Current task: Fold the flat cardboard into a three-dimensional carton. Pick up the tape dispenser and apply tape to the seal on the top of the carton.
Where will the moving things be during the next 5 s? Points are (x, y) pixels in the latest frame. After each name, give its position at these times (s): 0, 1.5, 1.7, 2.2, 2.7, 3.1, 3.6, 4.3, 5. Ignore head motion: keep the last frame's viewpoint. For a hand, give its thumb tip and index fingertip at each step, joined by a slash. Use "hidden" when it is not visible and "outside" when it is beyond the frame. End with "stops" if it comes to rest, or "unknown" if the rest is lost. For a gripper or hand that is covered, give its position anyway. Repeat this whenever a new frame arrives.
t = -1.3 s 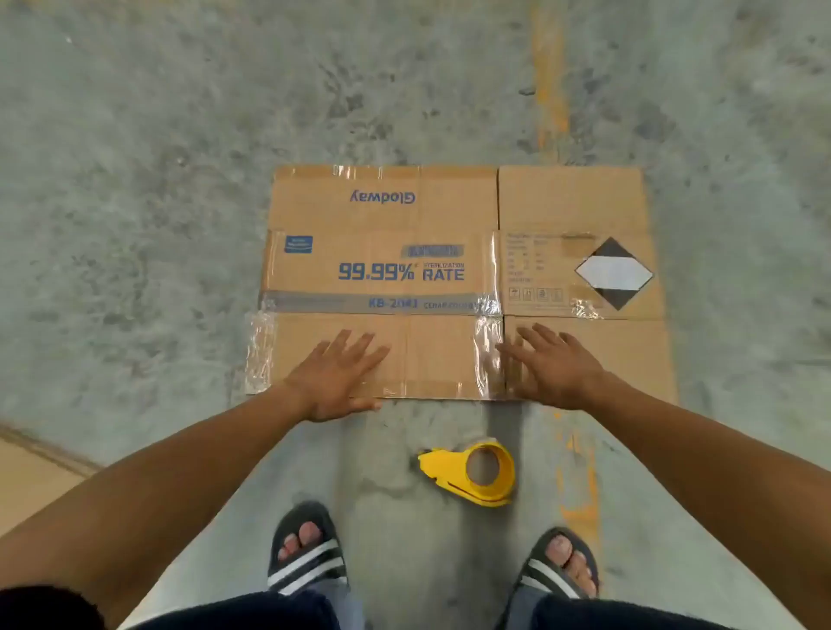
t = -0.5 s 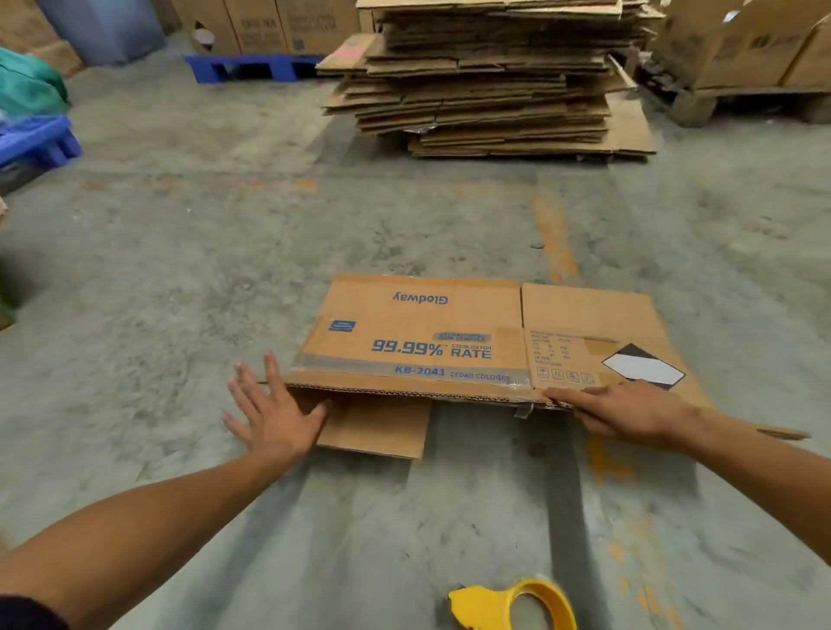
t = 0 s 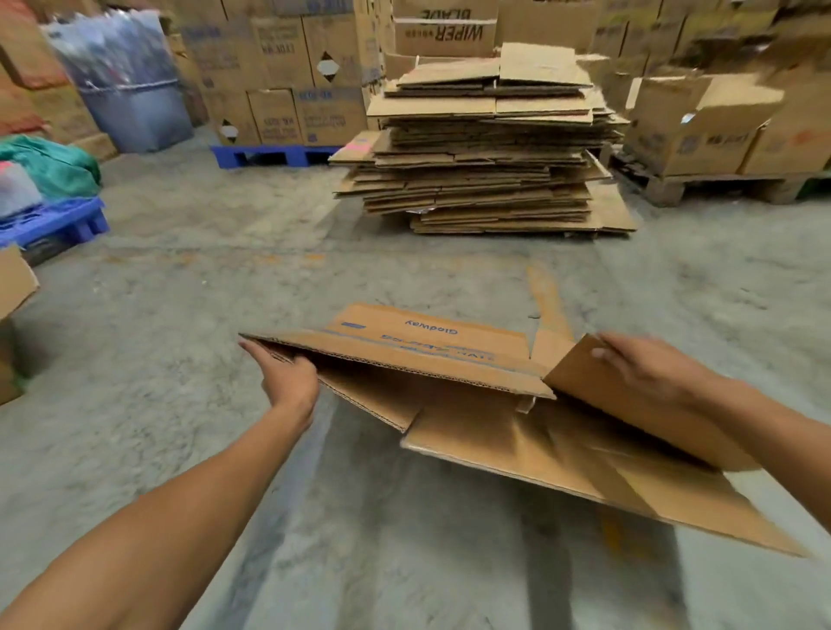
brown Glodway cardboard carton: (500, 403) (474, 391) (473, 397) (472, 397) (472, 407) (470, 411) (485, 412) (499, 405) (511, 399)
left hand: (298, 363)/(239, 342) (409, 250)/(393, 262) (426, 322)/(400, 336) (419, 351)/(399, 342) (427, 292)/(444, 283) (386, 336)/(365, 297) (393, 346)/(368, 318) (408, 351)/(380, 326) (438, 341)/(424, 318)
right hand: (596, 350)/(591, 347) (587, 238)/(592, 263) (559, 329)/(559, 342) (538, 201)/(542, 165) (529, 257)/(556, 299) (557, 291)/(564, 324) (575, 341)/(574, 321) (581, 344)/(583, 341) outside

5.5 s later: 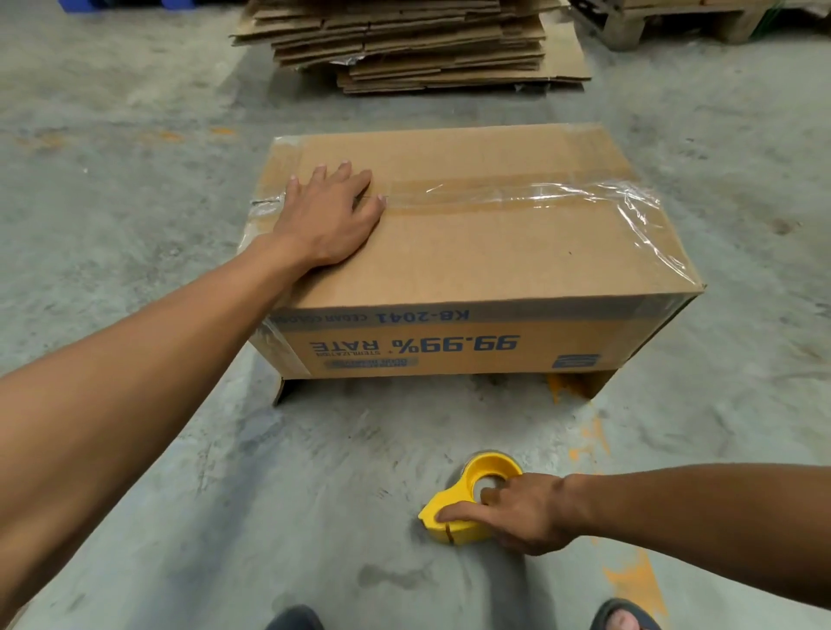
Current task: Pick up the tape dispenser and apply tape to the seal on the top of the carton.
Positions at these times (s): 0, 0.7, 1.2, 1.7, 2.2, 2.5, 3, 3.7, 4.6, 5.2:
yellow tape dispenser: (473, 500) (521, 39) (645, 10) (571, 79) (327, 73) (325, 111) (324, 118) (384, 128) (741, 116) outside
left hand: (380, 196)/(366, 172) (385, 39)/(408, 136) (512, 56)/(527, 96) (377, 144)/(367, 138) (190, 174)/(188, 177) (219, 213)/(222, 214) (232, 219)/(218, 224) (348, 238)/(314, 175) (578, 223)/(537, 159) (648, 218)/(576, 154)
right hand: (502, 534)/(438, 501) (516, 62)/(449, 37) outside (540, 107)/(488, 68) (327, 118)/(302, 110) (334, 154)/(310, 144) (332, 162)/(309, 152) (369, 167)/(345, 161) (646, 154)/(600, 149) (789, 153)/(723, 153)

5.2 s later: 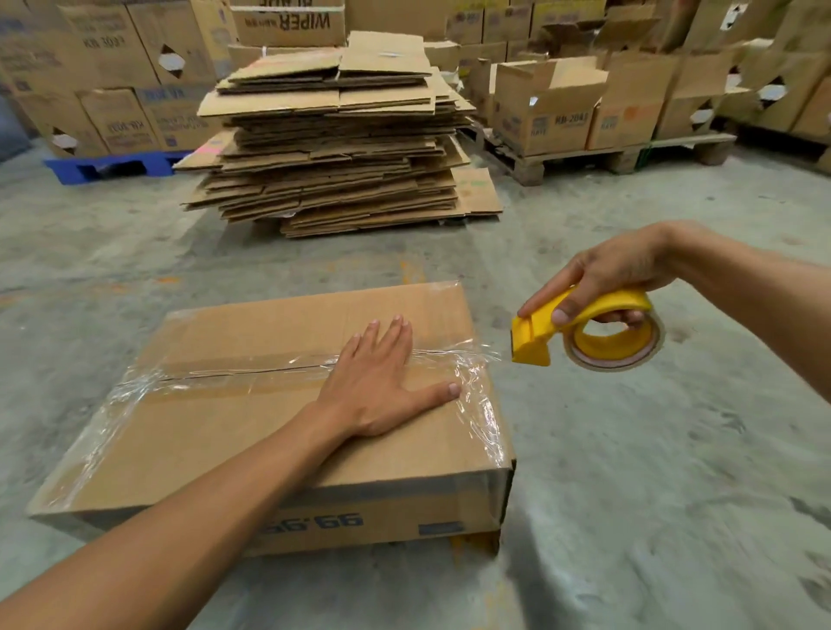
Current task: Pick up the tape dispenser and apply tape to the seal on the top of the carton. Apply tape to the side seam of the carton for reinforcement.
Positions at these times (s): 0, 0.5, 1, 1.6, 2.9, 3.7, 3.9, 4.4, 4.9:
brown Glodway cardboard carton: (299, 416) (299, 416) (299, 416) (299, 416) (299, 416) (299, 416) (299, 416) (299, 416) (266, 421)
yellow tape dispenser: (591, 330) (612, 452) (560, 333) (532, 323) (452, 340) (433, 350) (423, 356) (441, 511) (458, 578)
left hand: (455, 387)/(408, 318) (466, 386)/(472, 339) (465, 288)/(467, 290) (454, 291)/(460, 303) (445, 265)/(445, 268) (440, 304)/(458, 295) (433, 312)/(454, 300) (437, 311)/(458, 294) (474, 382)/(501, 357)
right hand: (561, 323)/(524, 316) (570, 439)/(550, 436) (543, 288)/(520, 280) (534, 252)/(495, 240) (421, 295)/(441, 273) (405, 296)/(416, 284) (395, 303)/(404, 292) (413, 438)/(439, 398) (447, 522)/(466, 472)

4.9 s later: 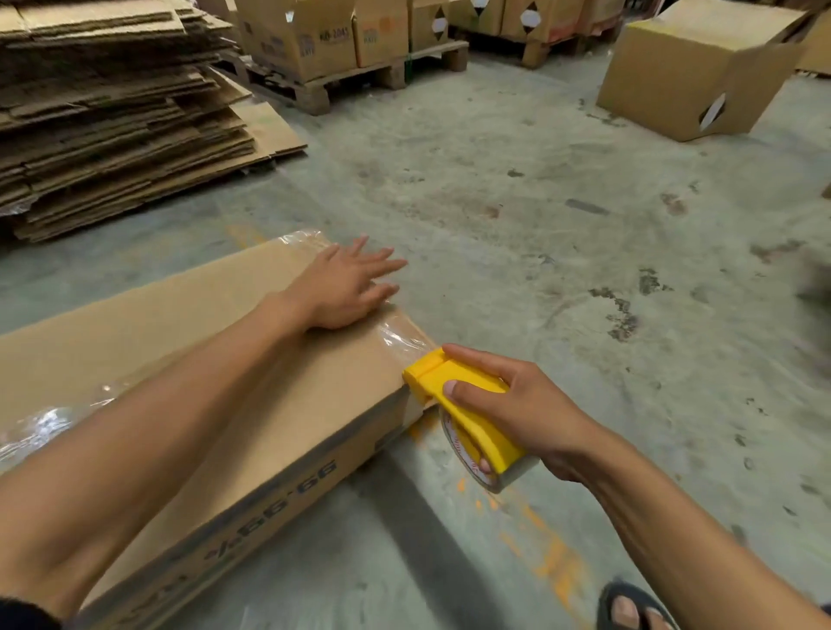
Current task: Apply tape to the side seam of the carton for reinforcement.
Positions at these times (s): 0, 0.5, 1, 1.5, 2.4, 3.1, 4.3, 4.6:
brown Glodway cardboard carton: (208, 409) (238, 434) (206, 446) (207, 442) (316, 383) (400, 369) stops
yellow tape dispenser: (470, 416) (439, 437) (460, 503) (431, 551) (267, 507) (421, 398) (475, 378) (464, 404)
left hand: (392, 285)/(402, 257) (390, 361)/(400, 342) (379, 367)/(390, 339) (396, 402)/(402, 364) (183, 498)/(130, 471) (325, 362)/(360, 397) (405, 382)/(407, 378) (384, 397)/(387, 393)
right hand: (445, 383)/(437, 343) (428, 414)/(421, 384) (438, 466)/(427, 449) (394, 514)/(384, 498) (216, 496)/(184, 477) (403, 367)/(359, 351) (475, 337)/(427, 323) (462, 373)/(416, 351)

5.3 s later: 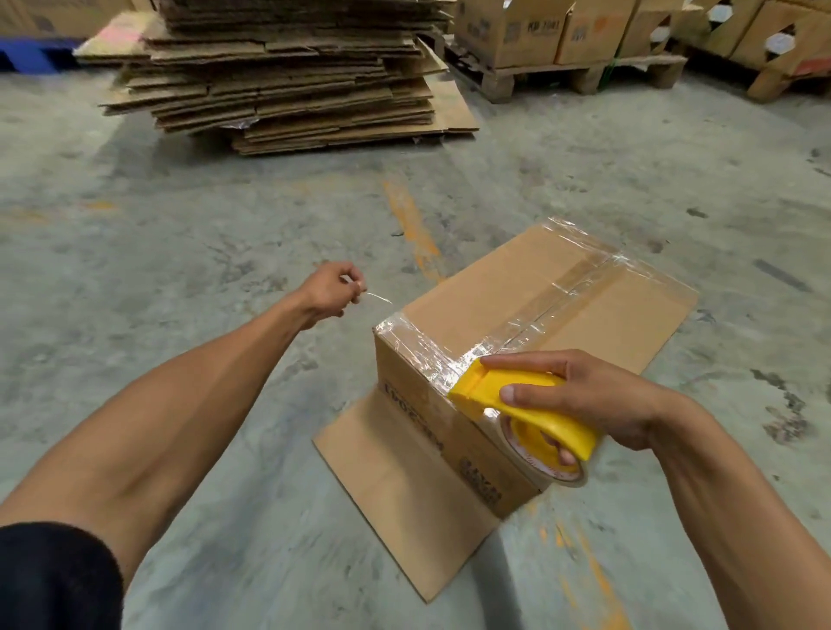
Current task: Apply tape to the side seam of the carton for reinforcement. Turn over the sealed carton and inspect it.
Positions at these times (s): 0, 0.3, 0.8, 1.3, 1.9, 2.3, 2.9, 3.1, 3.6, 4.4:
brown Glodway cardboard carton: (513, 364) (513, 364) (513, 364) (513, 364) (513, 364) (513, 364) (499, 332) (488, 322) (476, 301) (458, 326)
yellow tape dispenser: (527, 416) (539, 429) (536, 446) (613, 499) (677, 569) outside (528, 521) (491, 519) (436, 497) (436, 497)
left hand: (360, 284)/(362, 291) (376, 302)/(376, 309) (356, 294)/(344, 274) (473, 366)/(492, 334) (498, 383)/(495, 330) (565, 471)/(568, 391) (472, 434)/(510, 365) (412, 401)/(446, 330) (382, 332)/(361, 292) (336, 308)/(314, 285)
right hand: (501, 395)/(475, 361) (516, 402)/(495, 370) (509, 416)/(492, 384) (586, 470)/(557, 432) (654, 536)/(614, 492) (622, 578)/(599, 558) (527, 552)/(500, 490) (486, 565)/(438, 509) (481, 366)/(461, 347) (553, 292)/(582, 276)

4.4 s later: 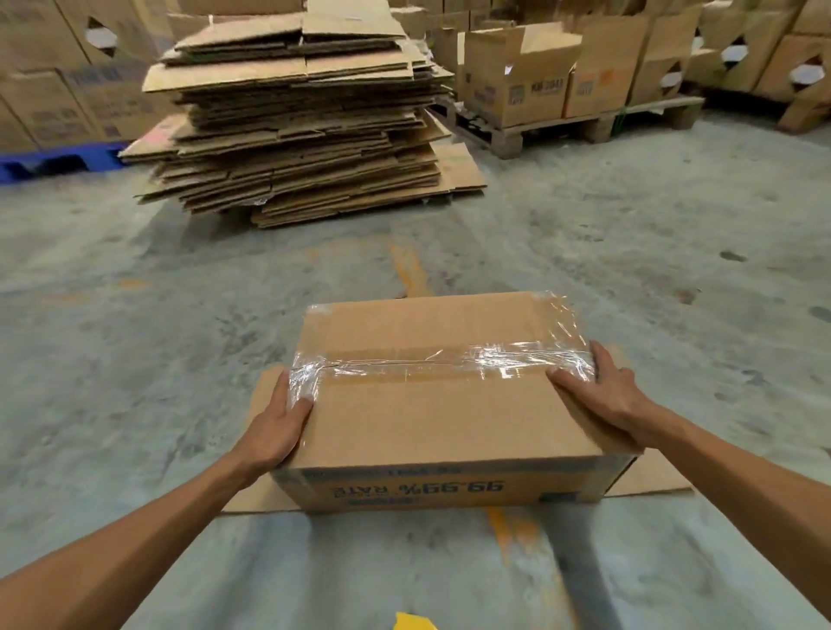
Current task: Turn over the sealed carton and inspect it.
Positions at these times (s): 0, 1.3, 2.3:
brown Glodway cardboard carton: (448, 403) (376, 387) (329, 322)
left hand: (308, 390)/(290, 364) (168, 367)/(177, 357) (168, 384)/(98, 331)
right hand: (548, 366)/(586, 342) (539, 305)/(525, 310) (469, 337)/(498, 268)

